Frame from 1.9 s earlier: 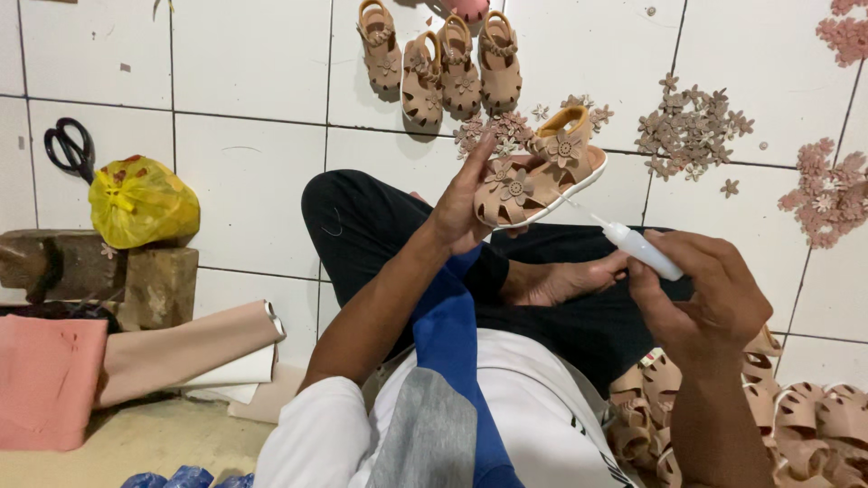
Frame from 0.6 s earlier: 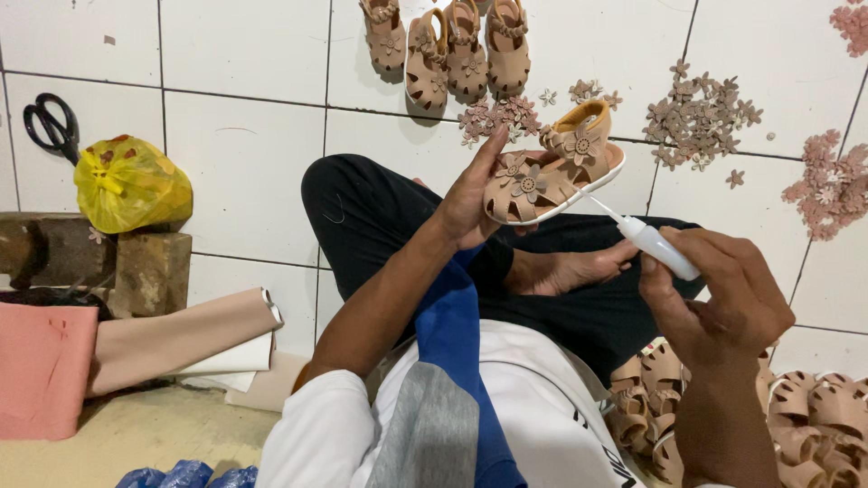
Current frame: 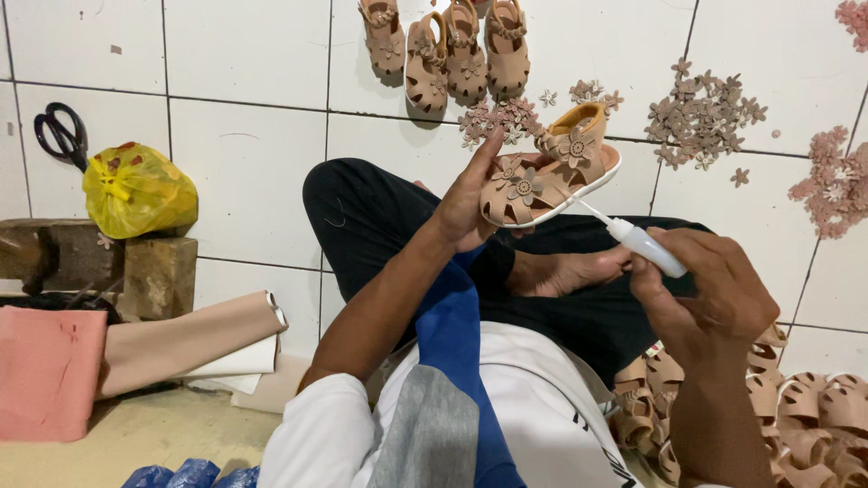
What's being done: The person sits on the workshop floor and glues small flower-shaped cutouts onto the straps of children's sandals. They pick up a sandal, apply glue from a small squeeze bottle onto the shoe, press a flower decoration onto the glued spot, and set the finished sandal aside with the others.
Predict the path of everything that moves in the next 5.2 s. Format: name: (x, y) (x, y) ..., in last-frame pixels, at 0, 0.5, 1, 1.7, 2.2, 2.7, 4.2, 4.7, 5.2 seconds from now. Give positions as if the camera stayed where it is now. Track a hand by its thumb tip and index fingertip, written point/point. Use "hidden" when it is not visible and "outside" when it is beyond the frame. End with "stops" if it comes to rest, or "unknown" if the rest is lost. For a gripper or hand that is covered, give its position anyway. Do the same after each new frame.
tan child's sandal with flowers: (549, 172) (505, 157) (501, 164) (516, 161) (434, 159) (438, 152) (518, 164) (517, 163) (519, 177)
small white glue squeeze bottle: (646, 247) (692, 184) (634, 130) stops
small flower cutout: hidden hidden hidden hidden hidden (545, 129) (529, 179) (528, 185) hidden
left hand: (493, 129)/(557, 160) (450, 121)/(509, 146) (449, 125)/(504, 155) (468, 115)/(525, 141) (375, 137)/(436, 147) (380, 130)/(441, 144) (462, 132)/(515, 141) (464, 135)/(514, 143) (470, 130)/(524, 158)
right hand: (643, 249)/(660, 230) (674, 196)/(688, 188) (612, 122)/(627, 121) (611, 219)/(616, 213) (525, 130)/(542, 126) (542, 119)/(554, 124) (543, 178)/(544, 181) (544, 179)/(547, 180) (564, 185)/(574, 185)

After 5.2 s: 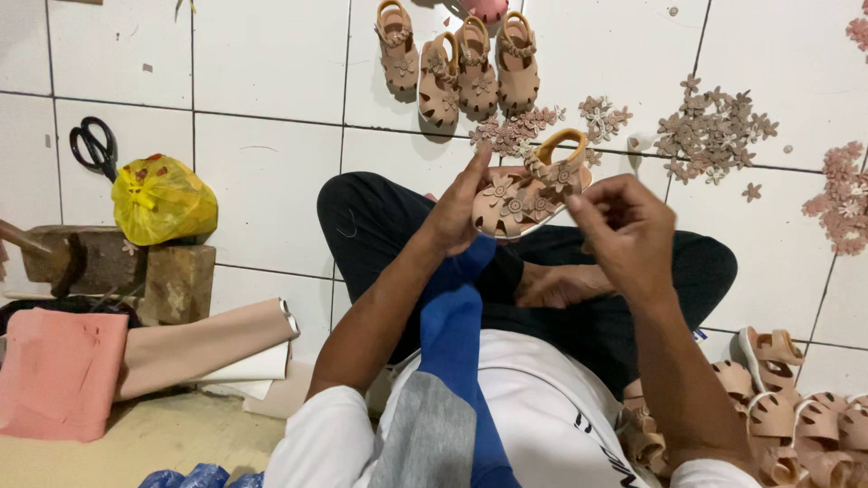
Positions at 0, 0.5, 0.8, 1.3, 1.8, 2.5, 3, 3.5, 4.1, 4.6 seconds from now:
tan child's sandal with flowers: (529, 190) (545, 207) (542, 211) (564, 203) (563, 205) (546, 231) (533, 228) (518, 225) (491, 185) (484, 140)
left hand: (481, 145)/(534, 172) (527, 144)/(556, 187) (531, 150)/(553, 195) (532, 214)/(541, 183) (543, 223)/(548, 190) (517, 259)/(521, 238) (506, 227)/(509, 204) (500, 212)/(500, 205) (471, 216)/(466, 176) (494, 191)/(461, 157)
right hand: (573, 199)/(582, 198) (560, 244)/(584, 224) (554, 242)/(567, 230) (555, 222)/(553, 213) (548, 223)/(543, 219) (528, 251)/(532, 254) (527, 244)/(534, 245) (525, 245)/(529, 233) (553, 207)/(564, 159) (529, 206)/(528, 181)

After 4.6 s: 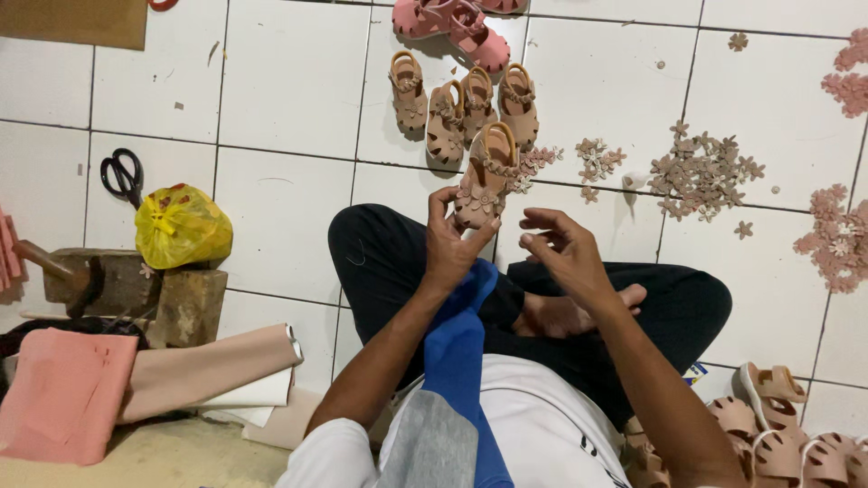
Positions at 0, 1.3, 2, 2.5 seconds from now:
tan child's sandal with flowers: (487, 176) (509, 250) (575, 9) (575, 9)
left hand: (496, 224)/(465, 192) (516, 272)/(502, 211) (467, 220)/(465, 203) (469, 208)/(467, 198)
right hand: (529, 239)/(528, 215) (531, 236)/(518, 230) (548, 173)/(560, 152) (487, 190)/(509, 149)

